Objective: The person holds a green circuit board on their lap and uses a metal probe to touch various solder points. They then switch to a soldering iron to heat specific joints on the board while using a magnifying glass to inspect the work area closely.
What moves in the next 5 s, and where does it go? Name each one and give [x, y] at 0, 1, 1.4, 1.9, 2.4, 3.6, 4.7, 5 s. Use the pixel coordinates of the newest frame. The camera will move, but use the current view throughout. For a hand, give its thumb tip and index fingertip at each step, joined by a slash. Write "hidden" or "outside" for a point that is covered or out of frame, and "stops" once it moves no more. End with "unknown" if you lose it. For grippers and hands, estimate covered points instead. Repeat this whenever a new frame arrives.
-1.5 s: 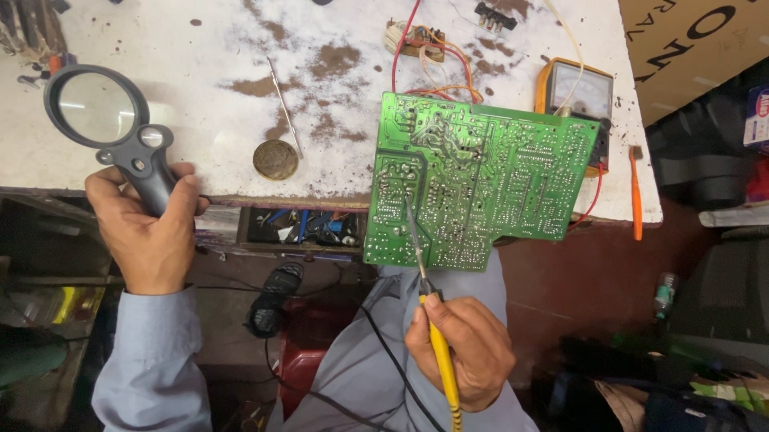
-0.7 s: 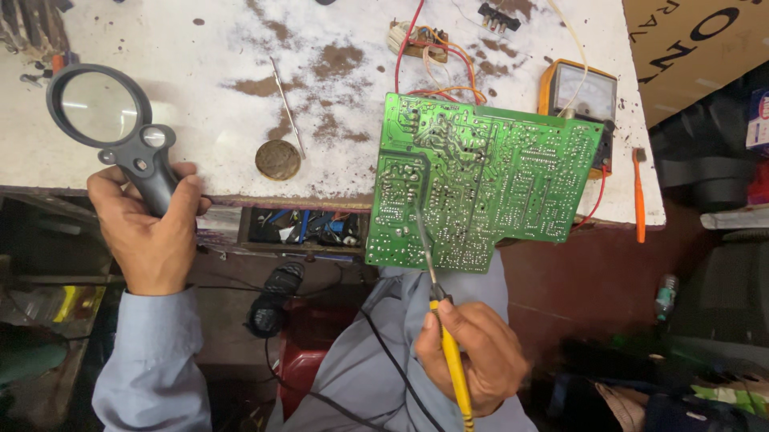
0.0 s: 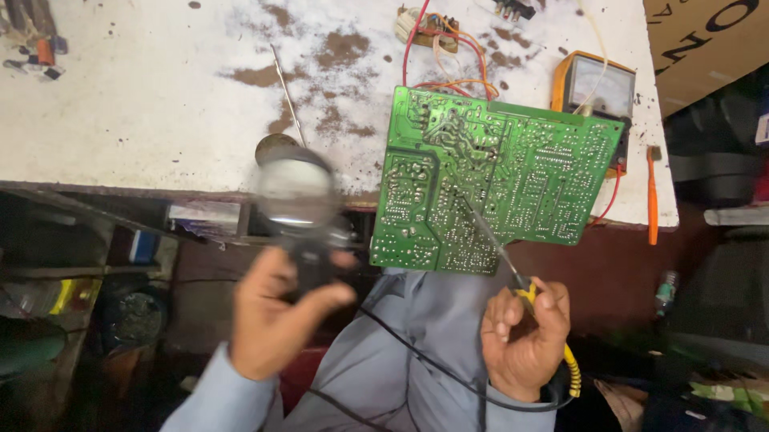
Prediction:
black magnifying glass: [302, 223] [429, 239] stops
yellow-handled soldering iron: [527, 294] [502, 275] [501, 274] [507, 276] [499, 272] [496, 274] [477, 290] [470, 291]
left hand: [341, 285]/[323, 250] [429, 288]/[411, 266] stops
right hand: [545, 298]/[536, 290] [517, 275]/[510, 272] [516, 275]/[510, 271] [525, 280]/[517, 274] [515, 276]/[509, 270] [509, 277]/[504, 270] [481, 297]/[487, 285] [472, 297]/[482, 285]

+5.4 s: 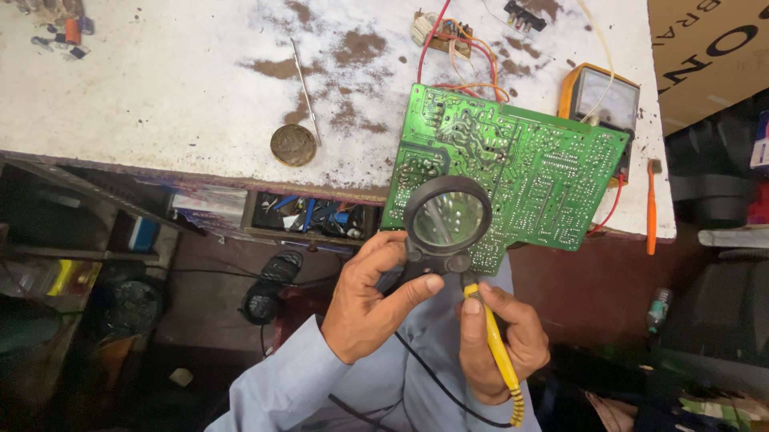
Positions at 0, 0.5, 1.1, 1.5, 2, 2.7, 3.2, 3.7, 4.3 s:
yellow-handled soldering iron: [473, 293] [498, 289] [473, 297] [471, 297] [471, 296] [473, 296] [468, 297] stops
right hand: [474, 301]/[486, 289] [503, 297]/[509, 286] [475, 303]/[488, 290] [474, 304]/[486, 291] [473, 303]/[485, 290] [474, 304]/[485, 292] [469, 304]/[482, 291] stops

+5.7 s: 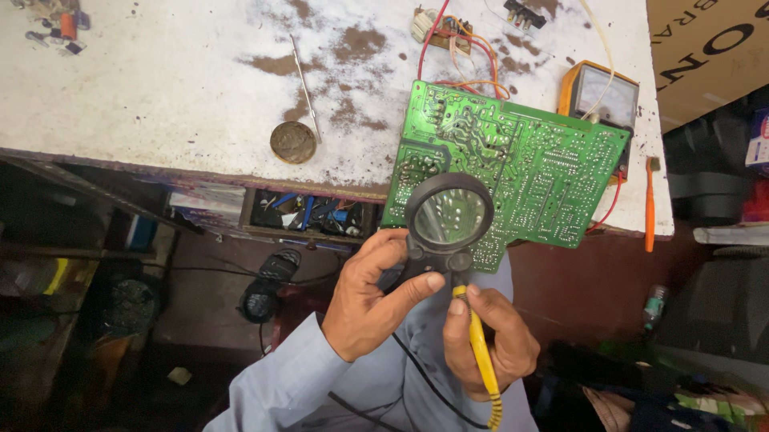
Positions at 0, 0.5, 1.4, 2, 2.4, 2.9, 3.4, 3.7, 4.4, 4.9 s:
black magnifying glass: [441, 234] [441, 236] [440, 236] [406, 239] [356, 239] [375, 240] [355, 254] [274, 255] [308, 252] [450, 237]
yellow-handled soldering iron: [463, 295] [463, 299] [468, 299] [656, 312] [640, 304] [633, 314] [504, 269] [376, 204] [423, 231] [522, 296]
left hand: [439, 284]/[429, 259] [438, 284]/[427, 260] [438, 286]/[424, 262] [412, 290]/[413, 265] [373, 281]/[370, 253] [391, 285]/[381, 271] [360, 293]/[355, 275] [294, 285]/[295, 269] [329, 284]/[325, 275] [443, 283]/[425, 263]
right hand: [461, 301]/[475, 288] [462, 304]/[474, 291] [465, 307]/[479, 291] [679, 321]/[657, 316] [661, 312]/[645, 313] [650, 314]/[634, 330] [518, 274]/[513, 267] [371, 206]/[376, 195] [424, 239]/[431, 224] [531, 305]/[532, 294]

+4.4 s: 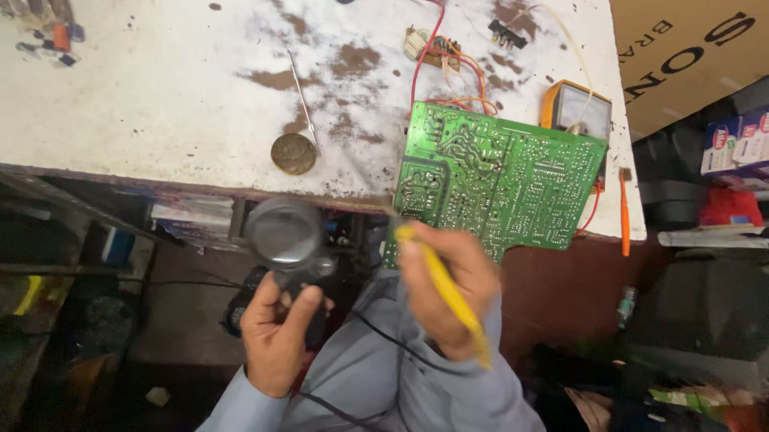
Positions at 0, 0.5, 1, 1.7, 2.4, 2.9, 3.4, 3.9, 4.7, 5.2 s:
black magnifying glass: [294, 262] [436, 243] [437, 245] [435, 245] [437, 247] stops
yellow-handled soldering iron: [411, 238] [503, 297] [502, 285] [499, 284] [493, 294] [478, 302] [470, 304] [483, 306] [495, 286] [497, 292]
left hand: [317, 294]/[312, 284] [431, 287]/[412, 268] [433, 290]/[407, 277] [433, 290]/[409, 274] [434, 293]/[419, 269] [434, 292]/[422, 265] [434, 292]/[424, 263] [433, 294]/[418, 269] [436, 297]/[415, 278] [436, 298]/[415, 279]
right hand: [412, 245]/[418, 230] [512, 305]/[513, 294] [519, 287]/[509, 282] [515, 285]/[508, 282] [505, 299]/[502, 291] [481, 308]/[490, 299] [473, 310]/[484, 300] [487, 312]/[497, 302] [509, 290]/[504, 284] [512, 296]/[506, 291]

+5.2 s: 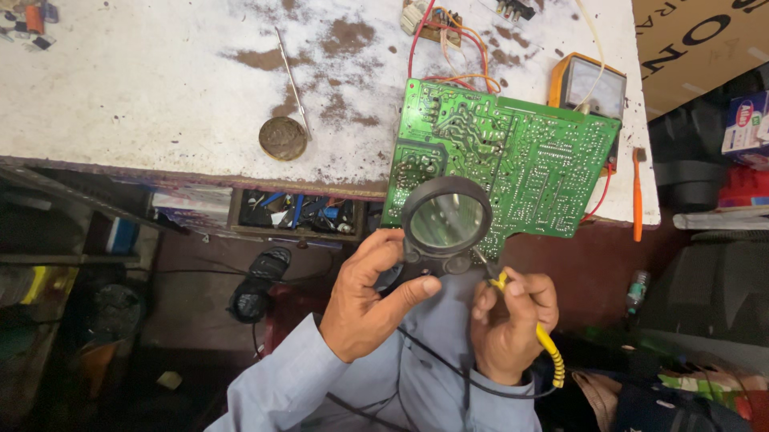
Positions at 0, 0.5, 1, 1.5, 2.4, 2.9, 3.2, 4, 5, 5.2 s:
yellow-handled soldering iron: [502, 281] [498, 281] [497, 280] [494, 280] [495, 281] [495, 283] [491, 282] [485, 290] [489, 282] [488, 283]
right hand: [518, 285]/[512, 280] [514, 286]/[508, 280] [513, 285]/[505, 276] [511, 283]/[501, 278] [511, 284]/[502, 276] [510, 285]/[501, 278] [507, 288]/[499, 278] [494, 299]/[495, 286] [504, 289]/[499, 280] [502, 289]/[498, 280]

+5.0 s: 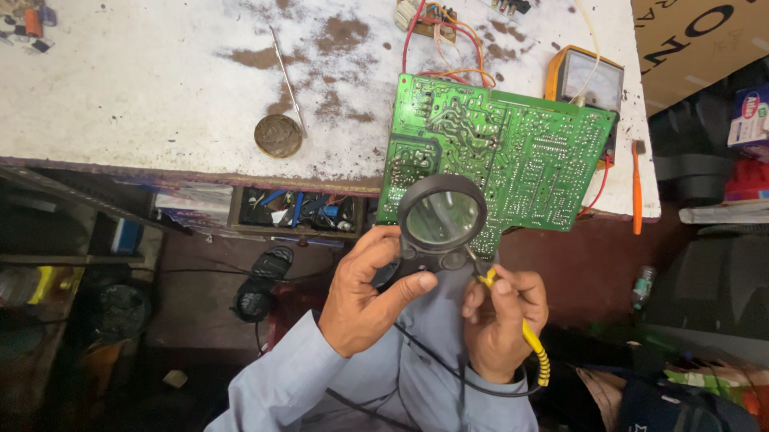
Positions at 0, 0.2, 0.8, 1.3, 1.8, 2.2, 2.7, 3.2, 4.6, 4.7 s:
black magnifying glass: [434, 235] [432, 238] [435, 229] [432, 220] [423, 223] [438, 231] [459, 238] [464, 242] [477, 248] [479, 248]
yellow-handled soldering iron: [489, 277] [489, 278] [505, 279] [498, 270] [496, 272] [510, 278] [522, 292] stops
left hand: [431, 283]/[418, 260] [430, 284]/[418, 259] [433, 279]/[423, 251] [431, 269]/[424, 244] [425, 269]/[420, 242] [437, 279]/[431, 248] [458, 285]/[452, 257] [464, 291]/[452, 267] [480, 295]/[472, 265] [481, 296]/[472, 266]
right hand: [504, 284]/[499, 275] [503, 284]/[499, 275] [521, 285]/[514, 274] [512, 275]/[508, 265] [511, 278]/[506, 267] [528, 286]/[519, 275] [539, 298]/[530, 287] stops

